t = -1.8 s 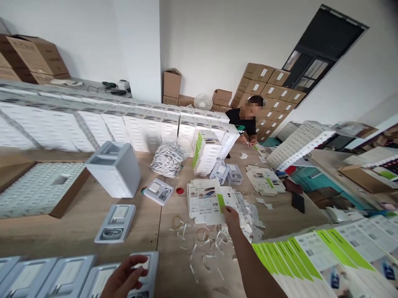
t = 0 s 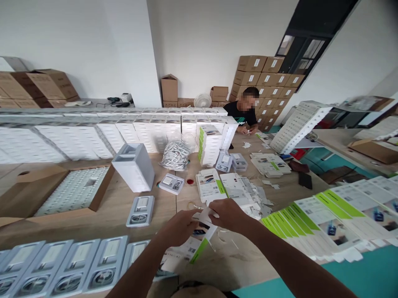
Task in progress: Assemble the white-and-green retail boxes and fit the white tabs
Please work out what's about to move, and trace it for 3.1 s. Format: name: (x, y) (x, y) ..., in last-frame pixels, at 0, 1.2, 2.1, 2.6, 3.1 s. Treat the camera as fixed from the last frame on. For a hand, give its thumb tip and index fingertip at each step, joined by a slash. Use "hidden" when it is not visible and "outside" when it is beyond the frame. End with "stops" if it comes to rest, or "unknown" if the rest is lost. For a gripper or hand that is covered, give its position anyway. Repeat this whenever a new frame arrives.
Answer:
white-and-green retail box: (192, 238) (189, 228) (186, 208) (188, 207) (190, 206)
left hand: (198, 222)/(206, 211) (190, 218)/(194, 215) unknown
right hand: (212, 215)/(213, 215) (215, 218)/(212, 218) (193, 213)/(193, 196) unknown

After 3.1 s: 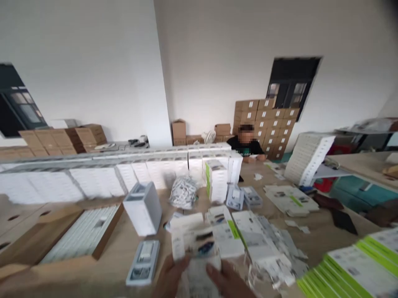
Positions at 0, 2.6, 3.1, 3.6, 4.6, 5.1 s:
white-and-green retail box: (197, 258) hidden hidden hidden outside outside
white hang tab: hidden hidden hidden (238, 240) (211, 273) (207, 274)
right hand: (207, 263)/(199, 258) (267, 252)/(267, 250) (282, 254)/(287, 255) (236, 237)/(237, 236) (218, 268)/(213, 254) (210, 276)/(205, 284)

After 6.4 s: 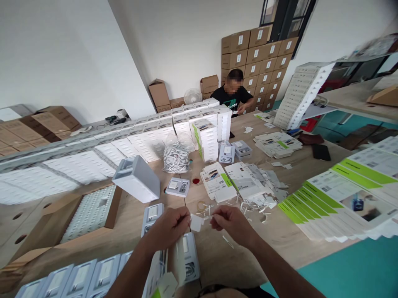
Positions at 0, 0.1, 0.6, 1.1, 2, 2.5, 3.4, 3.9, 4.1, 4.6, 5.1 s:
white-and-green retail box: (167, 267) (165, 266) (180, 257) (188, 250) (200, 250) (197, 261) (196, 246) (196, 239) (196, 235) (197, 236) (195, 232)
white hang tab: (196, 223) (192, 219) (195, 210) (197, 205) (194, 207) (189, 212) (194, 214) (197, 215) (197, 213) (198, 213) (196, 207)
thin white backing strip: (208, 219) (218, 219) hidden hidden hidden hidden hidden hidden hidden hidden hidden
left hand: (190, 218)/(186, 229) (186, 214)/(182, 225) (188, 207)/(186, 218) (191, 201)/(188, 212) (189, 210)/(192, 209) (185, 216)/(189, 213) (194, 225)/(194, 218) (194, 224)/(197, 215) (193, 222)/(197, 214) (194, 221)/(201, 213) (188, 210)/(196, 201)
right hand: (215, 218)/(212, 221) (225, 218)/(223, 223) (237, 217)/(235, 219) (202, 204)/(203, 205) (206, 209)/(198, 210) (205, 212)/(194, 215) (206, 216)/(208, 217) (208, 216)/(208, 217) (208, 214)/(206, 215) (209, 212)/(213, 215) (202, 203)/(207, 204)

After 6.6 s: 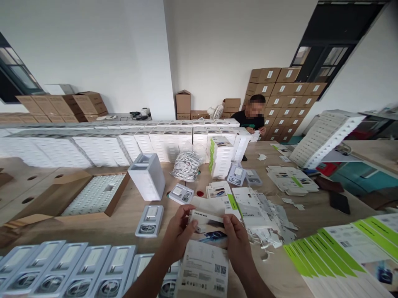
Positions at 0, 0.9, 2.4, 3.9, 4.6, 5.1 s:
white-and-green retail box: (205, 252) (198, 252) (200, 257) (202, 256) (185, 263) (191, 264)
left hand: (195, 221)/(195, 211) (195, 223)/(196, 215) (191, 222)/(193, 216) (197, 243)/(205, 233) (189, 224)/(194, 225) (185, 213)/(189, 215)
right hand: (224, 217)/(221, 226) (216, 204)/(219, 211) (224, 220)/(211, 218) (220, 240)/(209, 226) (213, 243)/(207, 217) (215, 230)/(210, 221)

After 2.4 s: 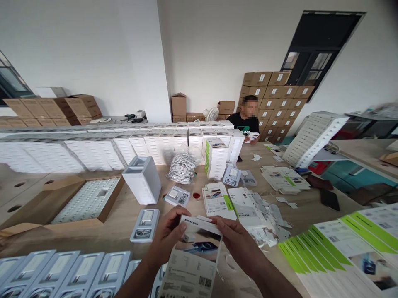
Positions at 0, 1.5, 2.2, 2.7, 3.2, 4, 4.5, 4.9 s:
white-and-green retail box: (194, 258) (196, 257) (180, 265) (186, 265) (201, 254) (202, 261) (203, 263) (201, 265)
left hand: (185, 223)/(188, 218) (191, 245)/(199, 233) (183, 226)/(189, 226) (180, 215)/(184, 217) (187, 213)/(190, 214) (199, 236)/(205, 238) (198, 238)/(204, 239) (199, 246)/(202, 241)
right hand: (218, 220)/(205, 219) (213, 240)/(204, 227) (208, 243)/(202, 218) (210, 230)/(204, 222) (213, 218)/(209, 217) (212, 228)/(211, 234) (210, 229)/(212, 236) (210, 231)/(208, 238)

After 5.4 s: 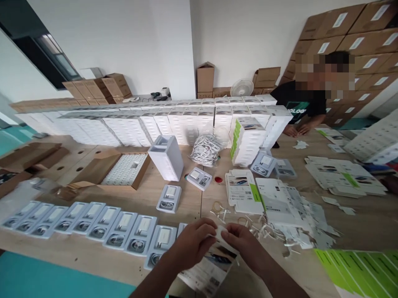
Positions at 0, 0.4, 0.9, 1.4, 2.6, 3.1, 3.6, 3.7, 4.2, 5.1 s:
white-and-green retail box: (211, 265) (202, 256) (196, 225) (206, 209) hidden (138, 261) (109, 287) (122, 270) (173, 234) (198, 243)
white hang tab: (221, 232) (206, 215) hidden hidden hidden hidden outside outside (151, 251) (173, 273)
plastic tray with charger and cable: (169, 199) (169, 199) (169, 199) (169, 199) (169, 199) (169, 199) (166, 201) (170, 199) (194, 206) (209, 225)
left hand: (212, 240)/(216, 239) (191, 221)/(194, 217) (189, 209)/(191, 207) (194, 202)/(199, 205) unknown
right hand: (221, 232)/(224, 238) (219, 226)/(217, 221) (243, 225)/(241, 224) (286, 236)/(289, 237) (265, 233)/(264, 234) (192, 207)/(189, 201) (173, 203)/(171, 187) (175, 202)/(176, 186) (199, 217)/(201, 196) (225, 214)/(220, 202)

